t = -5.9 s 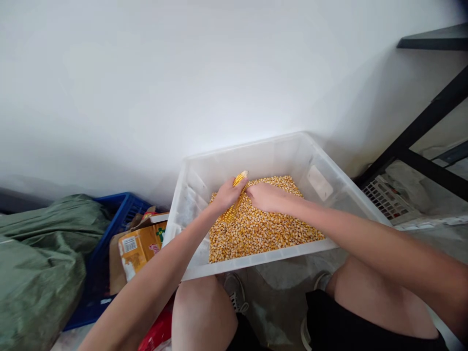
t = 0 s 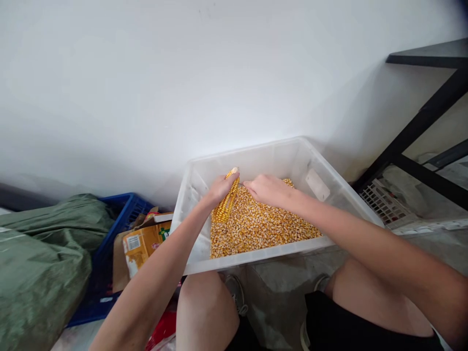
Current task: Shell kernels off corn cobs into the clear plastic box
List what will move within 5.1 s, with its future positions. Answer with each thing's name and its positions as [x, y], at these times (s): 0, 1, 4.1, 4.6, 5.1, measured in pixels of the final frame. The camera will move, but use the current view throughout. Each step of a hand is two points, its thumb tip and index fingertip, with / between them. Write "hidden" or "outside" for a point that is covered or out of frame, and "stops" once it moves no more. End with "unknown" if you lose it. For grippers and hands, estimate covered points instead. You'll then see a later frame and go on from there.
yellow corn cob: [228, 196] [226, 202] [237, 201] [238, 197] [238, 189]
left hand: [239, 172]/[237, 185] [237, 176]/[240, 195] [241, 172]/[246, 189] [234, 168]/[241, 182] [238, 168]/[239, 176]
right hand: [249, 188]/[250, 193] [246, 191]/[251, 199] [242, 201]/[246, 193] [234, 194]/[246, 188] [238, 181]/[244, 188]

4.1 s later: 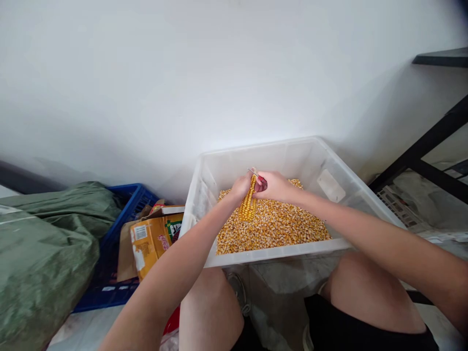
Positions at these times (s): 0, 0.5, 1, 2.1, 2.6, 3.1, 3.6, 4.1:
yellow corn cob: [249, 196] [251, 192] [251, 184] hidden [248, 188] [245, 187] [246, 188] [248, 192]
left hand: [255, 167]/[258, 185] [248, 163]/[253, 177] [253, 162]/[252, 171] unknown
right hand: [255, 196]/[260, 188] [248, 189]/[259, 184] [252, 176]/[257, 183] [261, 186]/[253, 188] [264, 192]/[269, 199] [262, 191]/[261, 198] [266, 193]/[265, 197] [272, 198]/[266, 200]

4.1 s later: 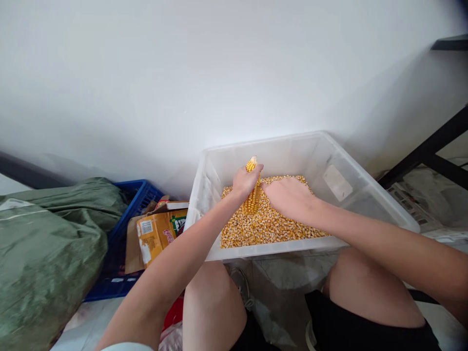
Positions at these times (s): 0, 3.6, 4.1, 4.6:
left hand: [261, 165]/[258, 175] [250, 157]/[251, 167] [252, 156]/[253, 165] [252, 154]/[253, 166]
right hand: [276, 193]/[270, 195] [259, 194]/[268, 203] [260, 192]/[269, 201] [264, 188]/[274, 198]

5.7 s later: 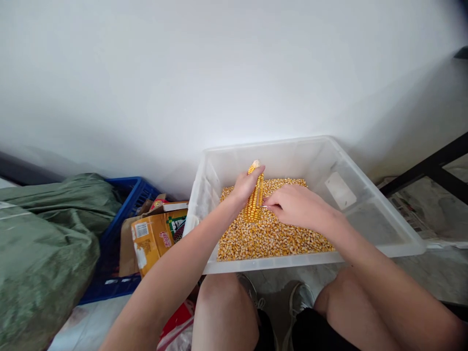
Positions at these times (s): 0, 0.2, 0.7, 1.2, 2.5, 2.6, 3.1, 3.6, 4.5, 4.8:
yellow corn cob: [255, 192] [254, 192] [255, 193] [256, 195] [256, 186] [261, 188] [262, 189] [262, 191] [264, 203] [263, 203]
small red-handled metal tool: [270, 207] [268, 206] [273, 197] [264, 202] [284, 177] [281, 179] [280, 184] [277, 187] [277, 194] [284, 193]
left hand: [265, 166]/[262, 177] [263, 165]/[261, 176] [261, 164]/[263, 177] [266, 165]/[266, 179] [262, 158]/[261, 170] [269, 160]/[268, 173] [273, 161]/[270, 175] [280, 172]/[271, 179] [281, 175]/[279, 185] unknown
right hand: [274, 207]/[284, 217] [277, 207]/[283, 216] [271, 201]/[275, 211] [264, 206]/[266, 211] [280, 177]/[279, 189] [280, 179]/[273, 184] [277, 183]/[281, 196] [281, 190]/[279, 195] [279, 191]/[280, 202] [284, 191]/[285, 200]

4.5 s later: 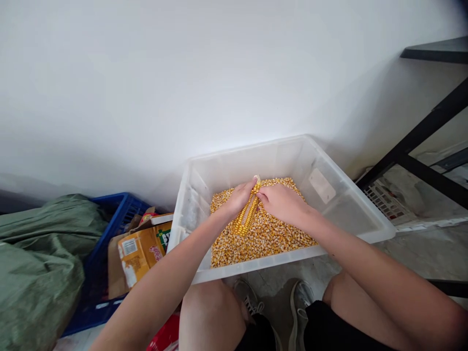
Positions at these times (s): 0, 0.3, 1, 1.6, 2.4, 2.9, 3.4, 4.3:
yellow corn cob: [248, 207] [247, 206] [244, 206] [246, 205] [249, 204] [249, 192] [247, 196] [248, 200]
small red-handled metal tool: [260, 196] [266, 194] [270, 190] [268, 186] [267, 181] [263, 184] [269, 185] [263, 188]
right hand: [261, 194]/[263, 203] [266, 193]/[269, 201] [269, 190]/[273, 194] [267, 187]/[268, 188] [267, 182]/[267, 186] [262, 183]/[265, 194] [264, 184]/[265, 196] [265, 188]/[266, 198]

